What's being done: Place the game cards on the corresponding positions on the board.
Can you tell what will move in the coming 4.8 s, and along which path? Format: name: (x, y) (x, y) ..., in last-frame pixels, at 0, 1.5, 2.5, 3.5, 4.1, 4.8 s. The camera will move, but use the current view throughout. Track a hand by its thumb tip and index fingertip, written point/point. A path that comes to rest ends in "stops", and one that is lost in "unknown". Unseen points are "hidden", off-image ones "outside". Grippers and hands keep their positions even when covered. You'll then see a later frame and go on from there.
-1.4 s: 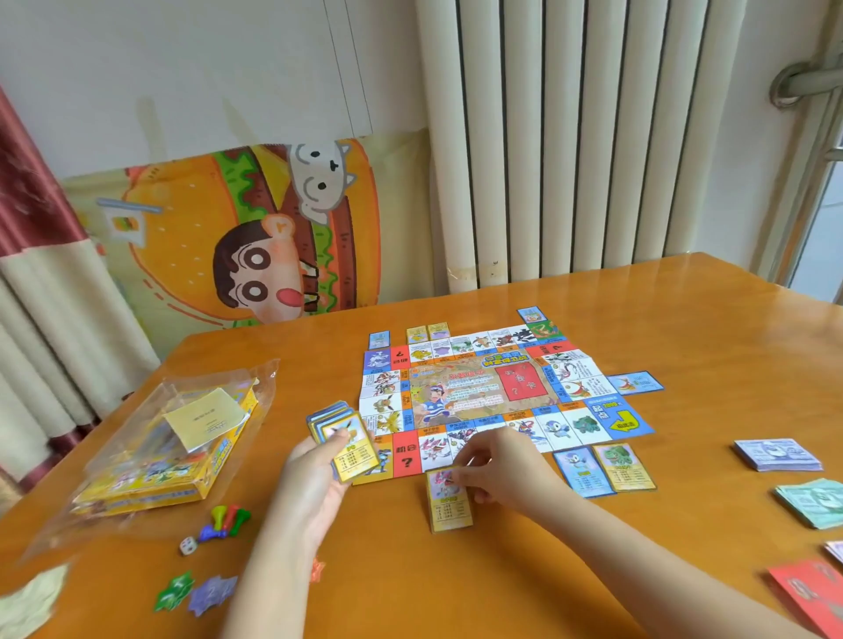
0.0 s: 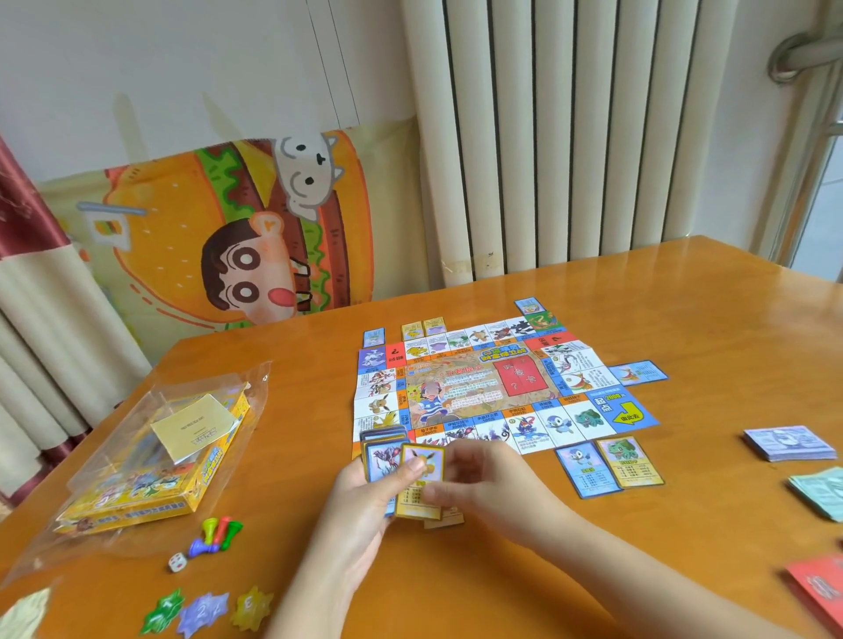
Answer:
stack of game cards: (386, 461) (283, 397) (273, 402) (277, 402) (274, 402) (300, 399)
yellow card with yellow creature: (420, 481) (355, 387) (326, 408) (328, 405) (331, 411) (338, 410)
left hand: (423, 465)/(425, 445) (285, 389)/(290, 374) (276, 392)/(283, 380) (283, 395)/(290, 382) (277, 394)/(283, 383) (301, 391)/(307, 376)
right hand: (419, 487)/(429, 487) (372, 384)/(373, 385) (341, 408)/(345, 388) (370, 382)/(371, 374) (336, 420)/(335, 404) (440, 321)/(415, 322)

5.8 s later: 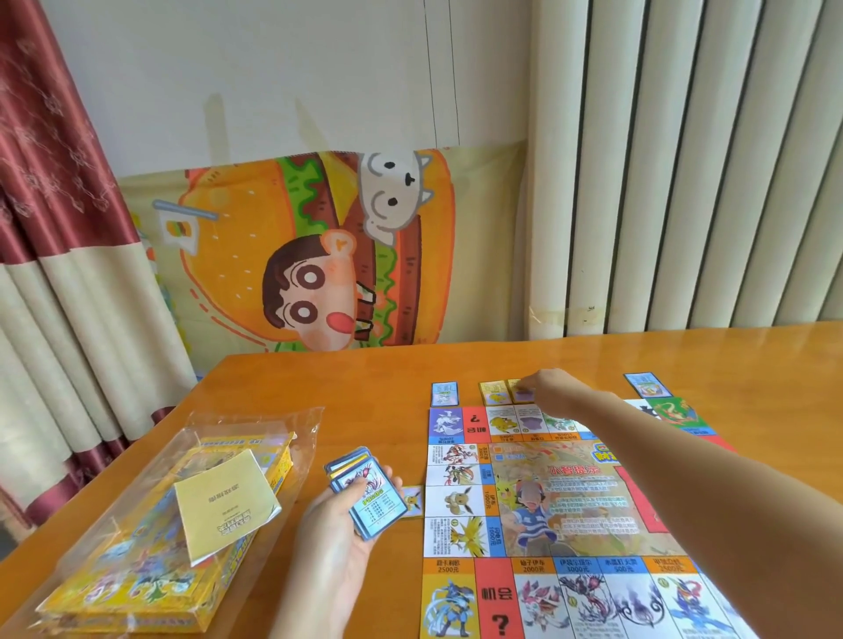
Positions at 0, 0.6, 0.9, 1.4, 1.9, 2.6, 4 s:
stack of game cards: (364, 491) (381, 488) (417, 493) (456, 586) (408, 596) outside outside
blue card with purple-white creature: (373, 498) (389, 494) (464, 503) (519, 596) (646, 606) outside outside
blue card with chandelier creature: hidden hidden hidden hidden (414, 595) outside outside
left hand: (367, 480)/(378, 464) (388, 476)/(397, 465) (468, 488)/(461, 472) (490, 558)/(505, 548) (420, 590)/(438, 565) outside/(499, 635) outside
right hand: (542, 387)/(518, 383) (539, 379)/(507, 370) (477, 447)/(471, 450) (533, 591)/(517, 556) (658, 595)/(646, 566) outside outside

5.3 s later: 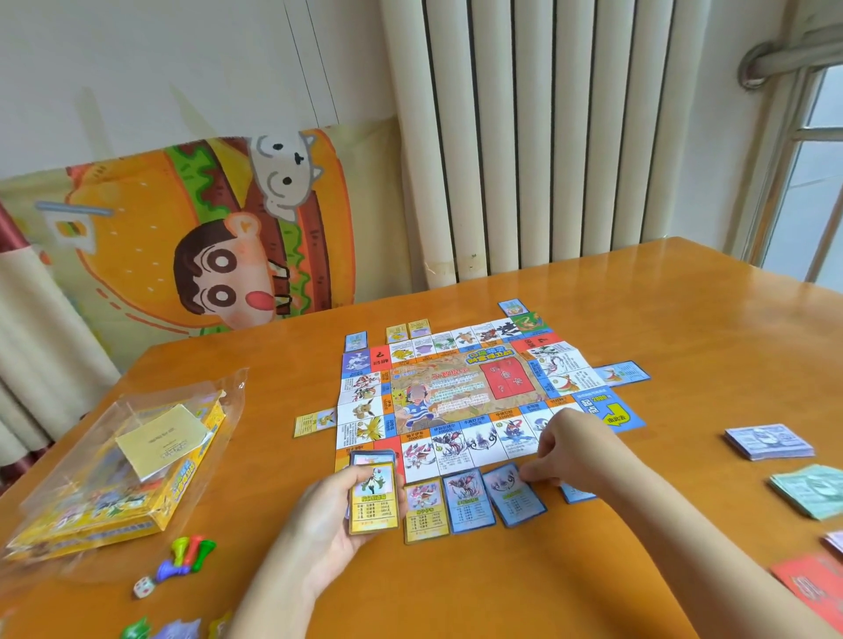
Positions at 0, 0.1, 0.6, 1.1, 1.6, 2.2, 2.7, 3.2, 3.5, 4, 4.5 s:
stack of game cards: (373, 490) (373, 491) (380, 491) (375, 461) (408, 462) (440, 327) (498, 323) (512, 336) (516, 341) (498, 339) (472, 367)
yellow card with green-white creature: (373, 497) (373, 497) (380, 498) (404, 483) (469, 414) (587, 293) (596, 327) (591, 337) (589, 338) hidden hidden
blue card with orange creature: hidden hidden hidden hidden (411, 465) (446, 328) (507, 320) (523, 333) (527, 340) (542, 338) (528, 333)
left hand: (374, 474)/(394, 475) (374, 474)/(394, 475) (380, 473)/(401, 471) (399, 468)/(411, 451) (405, 440)/(428, 435) (443, 316)/(449, 316) (506, 318)/(507, 314) (515, 331)/(517, 327) (516, 338)/(519, 331) (533, 341)/(524, 333) (467, 360)/(475, 353)
right hand: (517, 473)/(547, 472) (516, 471)/(547, 472) (498, 471)/(532, 469) (440, 440)/(458, 467) (468, 403)/(471, 414) (585, 297)/(584, 299) (594, 336)/(607, 332) (583, 344)/(607, 333) (579, 341)/(608, 334) (541, 333)/(541, 349) (532, 342)/(538, 334)

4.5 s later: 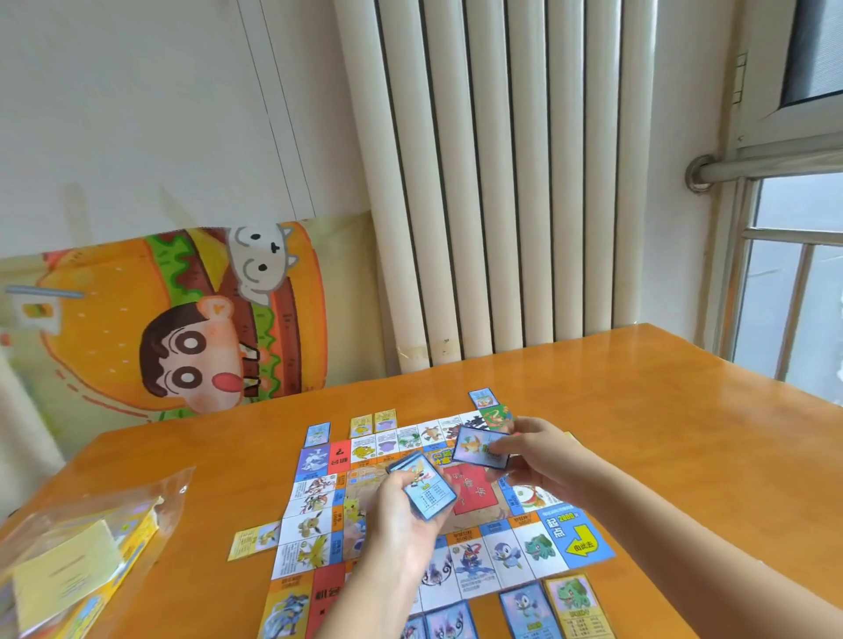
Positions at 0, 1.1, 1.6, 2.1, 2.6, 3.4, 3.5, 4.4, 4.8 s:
stack of game cards: (423, 484) (345, 429) (346, 432) (331, 418) (342, 446) (263, 614) (275, 618) (367, 564) (339, 580)
blue card with orange creature: (481, 448) (425, 409) (428, 413) hidden hidden (419, 421) stops
blue card with leafy creature: (428, 487) (352, 429) (353, 432) (361, 414) (410, 420) (437, 592) (436, 613) (492, 579) (503, 564)
yellow card with red-white creature: hidden hidden hidden hidden (351, 448) (314, 609) (328, 613) (407, 566) (384, 558)
left hand: (418, 475)/(427, 467) (352, 424)/(349, 421) (353, 428)/(350, 424) (362, 419)/(354, 411) (349, 443)/(355, 428) (315, 605)/(303, 591) (331, 609)/(321, 594) (399, 578)/(388, 559) (377, 569)/(372, 556)
right hand: (490, 453)/(496, 444) (421, 405)/(424, 396) (422, 407)/(425, 398) (372, 414)/(379, 417) (418, 426)/(420, 412) (447, 623)/(429, 537) outside/(433, 559) (501, 585)/(490, 577) (517, 604)/(504, 552)

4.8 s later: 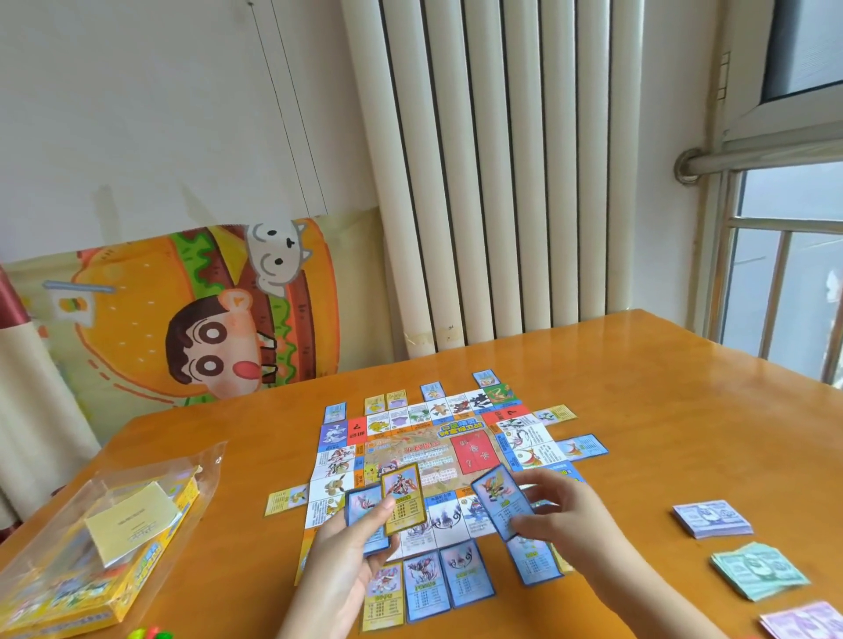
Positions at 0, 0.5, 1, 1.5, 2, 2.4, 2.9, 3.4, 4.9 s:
stack of game cards: (366, 515) (279, 528) (280, 548) (294, 557) (299, 565) (350, 577) (373, 580) (376, 573) (233, 474)
blue card with leafy creature: (503, 501) (512, 486) (457, 568) (461, 583) (449, 595) (434, 598) (439, 614) (438, 611) (360, 421)
yellow card with red-white creature: (403, 498) (324, 515) (322, 533) (336, 542) (341, 554) (394, 566) (425, 559) (425, 553) (260, 456)
left hand: (398, 505)/(393, 497) (314, 524)/(309, 509) (314, 542)/(308, 524) (328, 547)/(325, 527) (331, 569)/(332, 541) (395, 591)/(385, 550) (404, 595)/(406, 560) (399, 587)/(402, 547) (255, 461)/(251, 455)
right hand: (515, 532)/(504, 491) (525, 493)/(520, 502) (481, 576)/(467, 550) (479, 598)/(442, 548) (461, 600)/(435, 557) (448, 605)/(440, 564) (458, 623)/(455, 620) (455, 628)/(449, 609) (368, 425)/(353, 412)

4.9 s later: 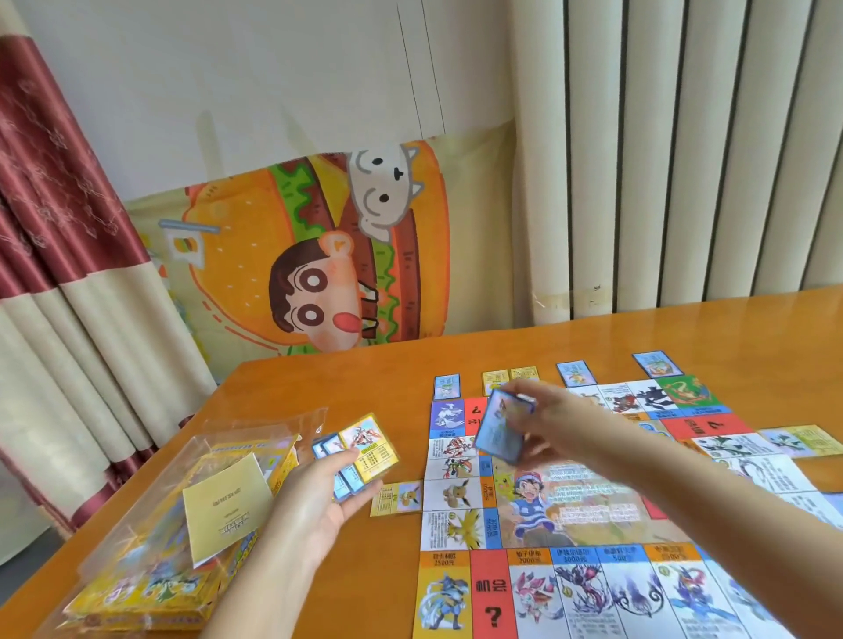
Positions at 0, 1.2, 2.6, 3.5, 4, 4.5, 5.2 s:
stack of game cards: (337, 466) (340, 493) (334, 502) (323, 487) (358, 458) (369, 446) (357, 494)
blue card with leafy creature: (504, 426) (404, 463) (402, 474) stops
yellow card with red-white creature: (369, 447) (365, 469) (361, 479) (361, 471) (414, 474) (419, 467) (406, 445)
left hand: (363, 454)/(358, 443) (358, 480)/(368, 476) (355, 492)/(364, 486) (350, 480)/(352, 470) (391, 457)/(392, 445) (381, 450)/(392, 438) (354, 496)/(359, 490)
right hand: (511, 429)/(490, 407) (400, 459)/(410, 444) (398, 471)/(400, 450) (396, 413)/(389, 424) (426, 463)/(404, 431) (414, 440)/(406, 424) (410, 440)/(417, 426)

